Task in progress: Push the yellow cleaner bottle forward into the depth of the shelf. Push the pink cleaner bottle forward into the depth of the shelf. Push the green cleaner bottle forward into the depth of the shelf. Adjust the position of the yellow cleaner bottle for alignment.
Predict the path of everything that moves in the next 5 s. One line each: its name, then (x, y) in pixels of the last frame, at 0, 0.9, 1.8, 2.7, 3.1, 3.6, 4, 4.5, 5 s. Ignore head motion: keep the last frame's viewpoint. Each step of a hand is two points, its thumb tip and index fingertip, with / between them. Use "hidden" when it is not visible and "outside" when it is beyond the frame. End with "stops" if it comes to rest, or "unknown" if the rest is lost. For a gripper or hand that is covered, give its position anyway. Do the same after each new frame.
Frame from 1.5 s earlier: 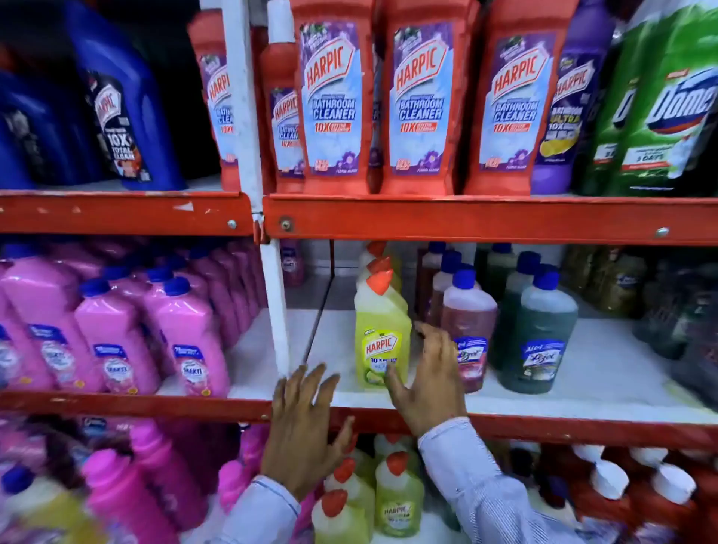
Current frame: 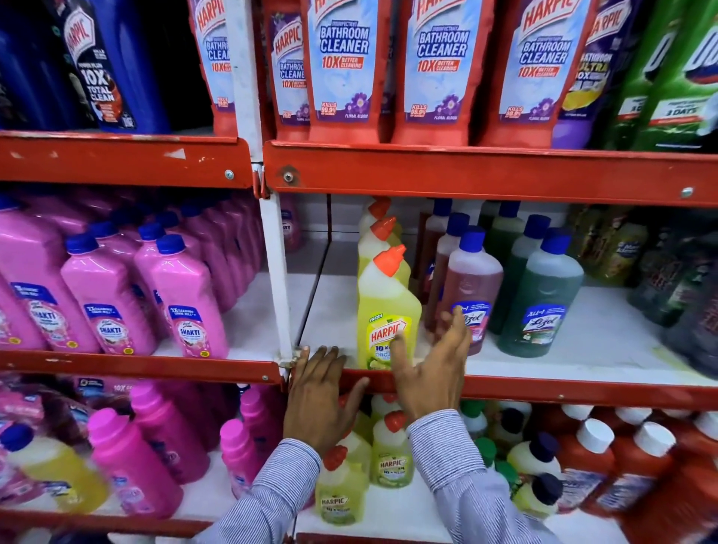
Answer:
pink Lizol bottle with blue cap: (469, 292) (475, 304) (478, 314) stops
green Lizol bottle with blue cap: (541, 298) (541, 298) (534, 293) (558, 313) stops
left hand: (364, 380)/(343, 360) (364, 374)/(347, 362) (358, 383)/(343, 371) (364, 377)/(350, 367) (365, 360)/(349, 349) (375, 366)/(370, 346) (373, 367)/(368, 347) (371, 371)/(361, 340) (464, 369)/(440, 342)
right hand: (394, 333)/(455, 307) (436, 341)/(503, 323) (493, 328)/(557, 316) (513, 350)/(577, 343) (465, 372)/(472, 353) (404, 370)/(408, 342) (404, 370)/(407, 341) (408, 370)/(412, 341) (475, 375)/(492, 338)

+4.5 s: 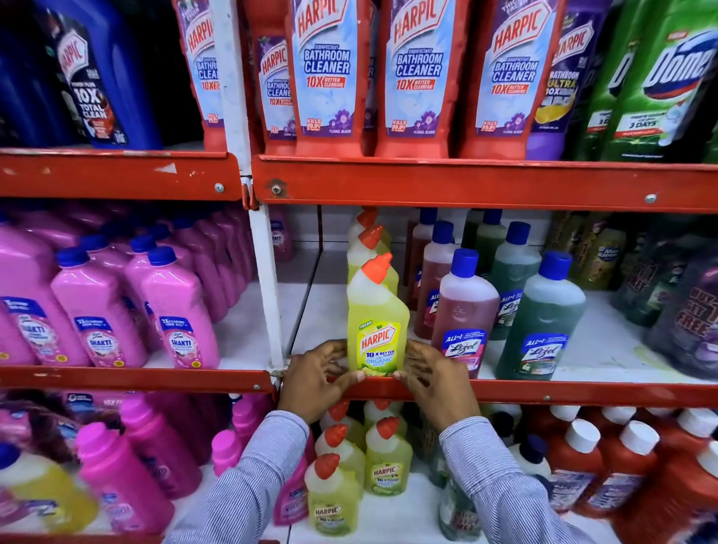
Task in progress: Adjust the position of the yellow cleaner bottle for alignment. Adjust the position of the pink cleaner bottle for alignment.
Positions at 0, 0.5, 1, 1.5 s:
left hand: (361, 377)/(351, 347) (451, 373)/(428, 347) (449, 366)/(435, 352) (528, 383)/(517, 358)
right hand: (397, 376)/(400, 347) (463, 379)/(478, 342) (466, 379)/(475, 342) (565, 379)/(574, 346)

